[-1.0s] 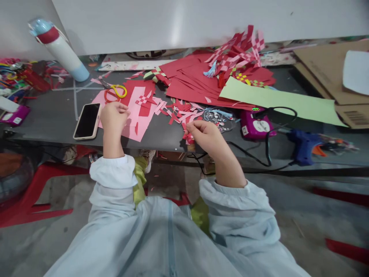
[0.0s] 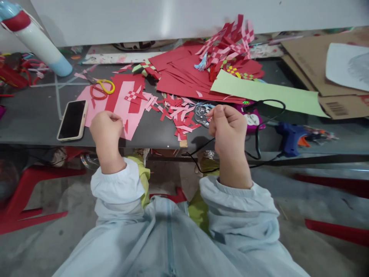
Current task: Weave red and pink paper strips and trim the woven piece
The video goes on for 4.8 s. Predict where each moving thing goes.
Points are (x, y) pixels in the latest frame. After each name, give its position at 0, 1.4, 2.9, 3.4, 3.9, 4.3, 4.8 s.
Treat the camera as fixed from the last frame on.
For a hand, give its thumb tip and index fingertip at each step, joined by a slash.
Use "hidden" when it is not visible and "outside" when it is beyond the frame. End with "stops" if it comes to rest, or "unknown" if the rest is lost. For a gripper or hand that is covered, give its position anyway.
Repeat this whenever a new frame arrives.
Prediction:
long pink paper strip: (123, 103) (121, 103) (172, 111) (154, 113) (155, 116) stops
right hand: (218, 105)/(209, 118) (186, 112)/(184, 125) (182, 125)/(186, 123) (186, 126)/(188, 125) stops

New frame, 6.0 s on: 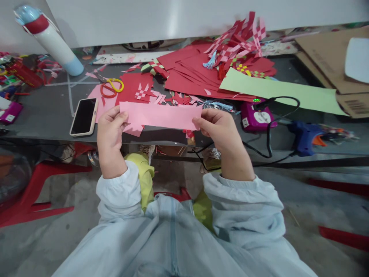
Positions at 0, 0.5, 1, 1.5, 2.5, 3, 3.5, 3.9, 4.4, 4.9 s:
long pink paper strip: (160, 115) (161, 107) (163, 104) (164, 102) (160, 107) (156, 134) (158, 134) (156, 131) stops
left hand: (130, 113)/(125, 111) (127, 105)/(117, 100) (124, 104)/(116, 98) (125, 103)/(116, 98) (122, 118)/(120, 112) (123, 142)/(129, 138) (127, 145)/(132, 143) (128, 145)/(131, 140) (137, 149)/(129, 158) (137, 146)/(129, 156)
right hand: (192, 121)/(193, 120) (198, 111)/(202, 102) (202, 108)/(208, 98) (205, 107)/(212, 98) (198, 113)/(199, 110) (195, 122)/(186, 117) (150, 146)/(149, 145) (149, 142)/(146, 144) (145, 137)/(146, 141) (146, 138)/(148, 143)

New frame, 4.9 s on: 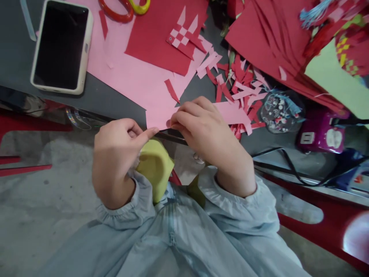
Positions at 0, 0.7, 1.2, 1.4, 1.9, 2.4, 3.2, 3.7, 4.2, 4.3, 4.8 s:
left hand: (153, 130)/(140, 143) (154, 125)/(150, 131) (153, 124)/(145, 134) (156, 126)/(143, 147) (155, 126)/(149, 151) (154, 128)/(149, 153) stops
right hand: (174, 123)/(170, 130) (168, 121)/(173, 126) (165, 122)/(173, 122) (166, 121)/(172, 123) (166, 121)/(171, 126) (167, 120)/(172, 125) (166, 121)/(173, 125) (167, 119)/(173, 127) (165, 122)/(173, 126) (164, 122)/(172, 125) (162, 121)/(171, 123)

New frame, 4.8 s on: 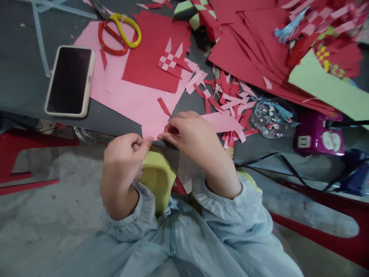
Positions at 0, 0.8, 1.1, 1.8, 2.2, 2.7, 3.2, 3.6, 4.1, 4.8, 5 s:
left hand: (150, 140)/(143, 155) (145, 135)/(140, 141) (143, 136)/(139, 141) (140, 132)/(137, 139) (141, 132)/(137, 138) (141, 132)/(138, 139) (143, 135)/(140, 139) (143, 137)/(140, 142) (142, 137)/(139, 144) (145, 138)/(141, 146) (145, 137)/(142, 145)
right hand: (160, 135)/(168, 135) (155, 133)/(166, 134) (163, 136)/(172, 134) (169, 135)/(175, 135) (169, 135)/(176, 134) (169, 135)/(176, 135) (170, 134)/(177, 136) (172, 135)/(179, 134) (170, 133)/(178, 134) stops

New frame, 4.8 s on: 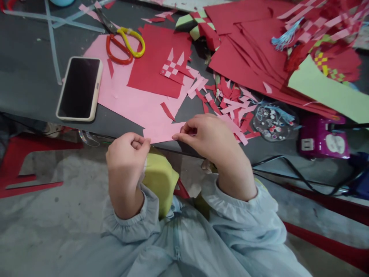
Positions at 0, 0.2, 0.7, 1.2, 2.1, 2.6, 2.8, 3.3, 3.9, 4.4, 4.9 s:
left hand: (149, 140)/(146, 148) (149, 140)/(146, 147) (148, 140)/(147, 147) (184, 168)/(182, 151) (159, 158)/(158, 144) (153, 154)/(153, 144) (152, 152)/(153, 145) (151, 149)/(154, 145) (152, 149)/(153, 142) (152, 148)/(153, 143) (154, 151)/(152, 142)
right hand: (175, 135)/(183, 138) (176, 134)/(183, 138) (176, 133)/(184, 136) (178, 133)/(184, 137) (177, 133)/(184, 136) (177, 133)/(184, 135) (177, 133)/(185, 135) (177, 133)/(184, 136) (175, 134)/(182, 138) (171, 133)/(176, 137) (171, 134)/(175, 136)

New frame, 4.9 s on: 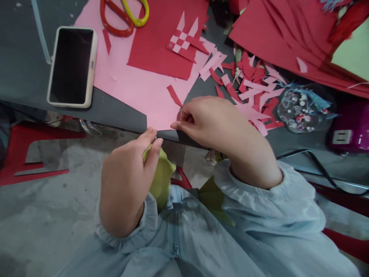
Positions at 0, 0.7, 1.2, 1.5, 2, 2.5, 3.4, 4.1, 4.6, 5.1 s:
left hand: (157, 142)/(155, 132) (170, 150)/(157, 131) (166, 149)/(156, 132) (168, 150)/(156, 130) (171, 156)/(155, 131) (173, 157)/(159, 132) (189, 157)/(171, 132) (182, 154)/(168, 130) (185, 155)/(181, 130) (177, 155)/(161, 130)
right hand: (177, 122)/(181, 125) (178, 121)/(180, 125) (176, 121)/(181, 126) (177, 121)/(181, 125) (177, 122)/(182, 126) (177, 122)/(182, 127) (176, 123)/(183, 127) (192, 119)/(194, 125) stops

